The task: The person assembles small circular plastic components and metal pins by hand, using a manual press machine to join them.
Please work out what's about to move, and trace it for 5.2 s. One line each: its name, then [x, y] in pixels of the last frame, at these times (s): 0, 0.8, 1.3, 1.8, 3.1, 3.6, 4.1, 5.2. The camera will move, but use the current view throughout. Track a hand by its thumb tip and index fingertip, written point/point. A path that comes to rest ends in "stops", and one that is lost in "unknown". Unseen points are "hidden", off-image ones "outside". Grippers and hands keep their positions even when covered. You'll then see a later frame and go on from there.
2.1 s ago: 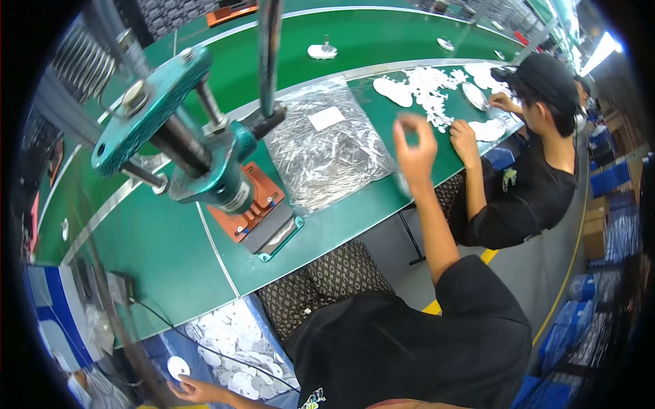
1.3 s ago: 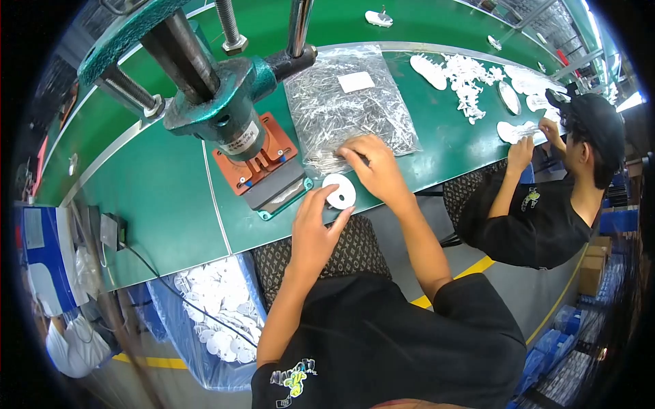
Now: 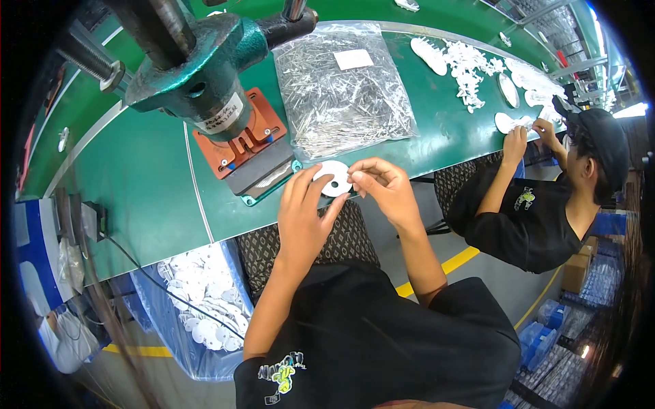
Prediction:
white plastic disc: [334, 178] [333, 177] [332, 179] [240, 130] [255, 226] [431, 91] [442, 69] hidden
thin metal pin: [348, 175] [339, 186] hidden hidden hidden hidden hidden hidden
left hand: [341, 197]/[329, 177] [342, 197]/[330, 178] [337, 202]/[328, 181] [253, 148]/[228, 129] [262, 242]/[262, 215] [166, 285]/[156, 283] [176, 258]/[168, 256] [165, 297]/[170, 305]
right hand: [354, 175]/[350, 168] [347, 183]/[344, 181] [350, 200]/[348, 184] [368, 136]/[378, 110] [276, 238]/[272, 228] [419, 101]/[436, 92] [432, 72]/[443, 70] [332, 143]/[336, 138]

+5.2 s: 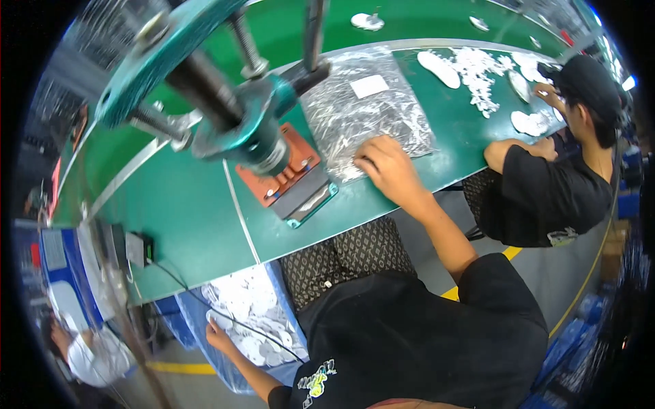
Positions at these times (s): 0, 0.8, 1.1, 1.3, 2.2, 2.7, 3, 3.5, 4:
white plastic disc: hidden hidden hidden hidden hidden [217, 334] [333, 247] [369, 191] [367, 192]
thin metal pin: hidden [359, 164] [366, 166] [367, 170] [370, 173] [368, 174] [371, 173] [364, 189] [366, 188]
left hand: [210, 317]/[215, 325] [236, 330]/[239, 337] [230, 342]/[231, 349] [229, 338]/[230, 345] [241, 333]/[240, 335] [214, 340]/[209, 338] [316, 257]/[307, 243] [367, 201]/[351, 192] [368, 202]/[351, 193]
right hand: [359, 165]/[362, 160] [365, 167]/[367, 162] [372, 169]/[371, 161] [372, 171]/[370, 163] [377, 171]/[371, 169] [376, 173]/[372, 170] [382, 174]/[376, 169] [374, 192]/[378, 184] [372, 191]/[377, 183]

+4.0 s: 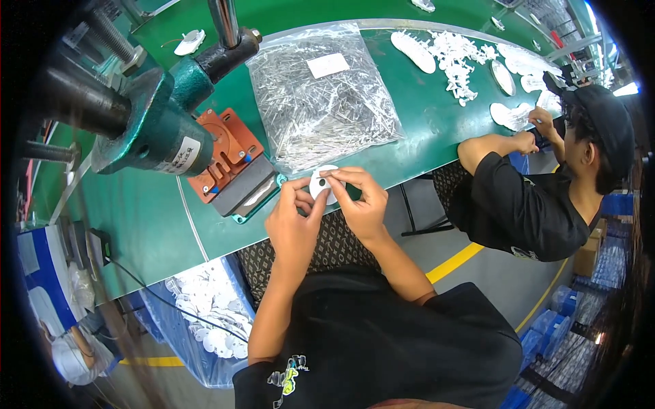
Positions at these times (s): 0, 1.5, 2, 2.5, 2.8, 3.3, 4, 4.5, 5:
white plastic disc: [324, 183] [280, 212] [234, 146] [230, 149] [225, 174] [356, 118] [428, 65] hidden hidden
steel press lever with red knob: [225, 19] [225, 19] outside [338, 138] outside stops
left hand: [325, 193]/[307, 184] [295, 243]/[277, 213] [245, 167]/[221, 147] [242, 164]/[212, 135] [237, 189]/[211, 163] [237, 280]/[223, 245] [238, 304]/[220, 309] [241, 323]/[231, 318] [214, 335]/[214, 340]
right hand: [329, 181]/[334, 174] [293, 220]/[274, 226] unknown

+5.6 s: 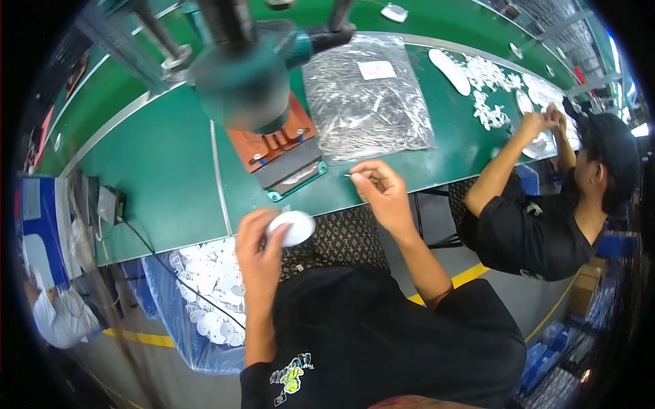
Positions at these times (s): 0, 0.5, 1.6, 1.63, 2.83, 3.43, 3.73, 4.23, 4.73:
white plastic disc: [292, 228] [342, 189] [347, 187] [352, 183] [293, 124] [277, 125] [270, 123] [266, 114] [312, 191]
steel press lever with red knob: [341, 12] [341, 12] [341, 12] [341, 12] outside [425, 63] [388, 129] outside outside
left hand: [278, 228]/[270, 217] [341, 186]/[333, 164] [346, 208]/[316, 172] [347, 214]/[315, 177] [296, 143]/[289, 121] [303, 137]/[264, 108] [296, 138]/[252, 100] [262, 135]/[256, 100] [314, 211]/[311, 196]
right hand: [359, 174]/[352, 169] [360, 183]/[359, 176] [346, 187]/[344, 167] [347, 186]/[345, 165] unknown

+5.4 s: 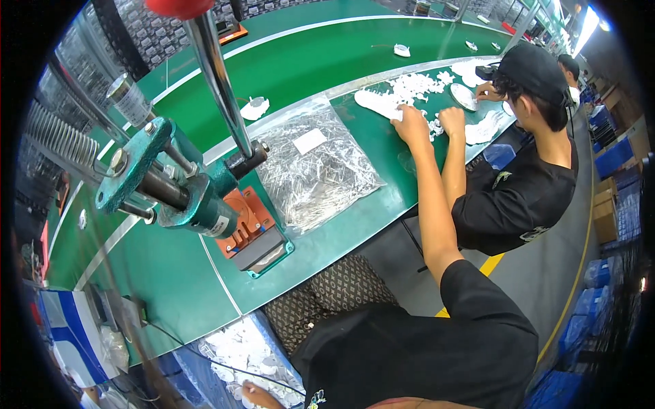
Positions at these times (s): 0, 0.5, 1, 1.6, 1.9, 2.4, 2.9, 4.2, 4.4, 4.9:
white plastic disc: hidden hidden [244, 393] [324, 253] [324, 233] [320, 244] [321, 243] [322, 244] [260, 242] [246, 214]
steel press lever with red knob: [218, 80] [218, 80] [218, 80] [218, 80] [218, 80] [218, 80] [218, 80] [218, 80] [218, 80] [240, 98]
thin metal pin: hidden hidden hidden [336, 225] [352, 222] [344, 233] [329, 225] hidden hidden hidden
left hand: [246, 384]/[244, 384] [275, 379]/[259, 376] [242, 399]/[241, 401] [313, 269]/[312, 259] [324, 254]/[316, 233] [313, 257]/[313, 241] [332, 254]/[317, 241] [328, 261]/[327, 249] [268, 264]/[263, 253] [264, 228]/[237, 212]
right hand: [393, 122]/[399, 109] [375, 132]/[381, 122] [325, 208]/[326, 202] [342, 220]/[336, 220] [355, 221]/[345, 218] [346, 234]/[341, 226] [337, 222]/[331, 218] [367, 207]/[350, 214] [353, 217]/[340, 223] outside

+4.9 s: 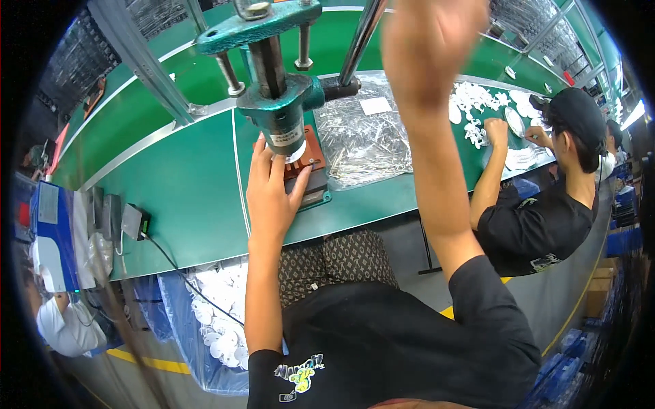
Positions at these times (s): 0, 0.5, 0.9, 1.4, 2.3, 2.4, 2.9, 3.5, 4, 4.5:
white plastic disc: [294, 151] [293, 137] [300, 133] [335, 225] [468, 125] [463, 124] [454, 118] hidden hidden hidden
white plastic disc: hidden hidden hidden hidden hidden hidden hidden [245, 218] [264, 223] [268, 224]
steel press lever with red knob: [364, 31] [379, 152] [370, 28] stops
left hand: [307, 171]/[286, 147] [310, 167]/[286, 135] [309, 161]/[294, 133] [342, 250]/[322, 227] [225, 327]/[214, 323] [217, 322]/[206, 318] [186, 316]/[174, 309] [248, 232]/[240, 221] [269, 239]/[266, 224] [276, 240]/[267, 228]
right hand: outside [483, 241]/[443, 263] [478, 68]/[466, 23] [338, 244]/[357, 225] [457, 124]/[472, 122] [452, 125]/[466, 123] [445, 122]/[454, 117] [406, 159]/[409, 154] [369, 173]/[370, 169] [372, 171]/[373, 165]

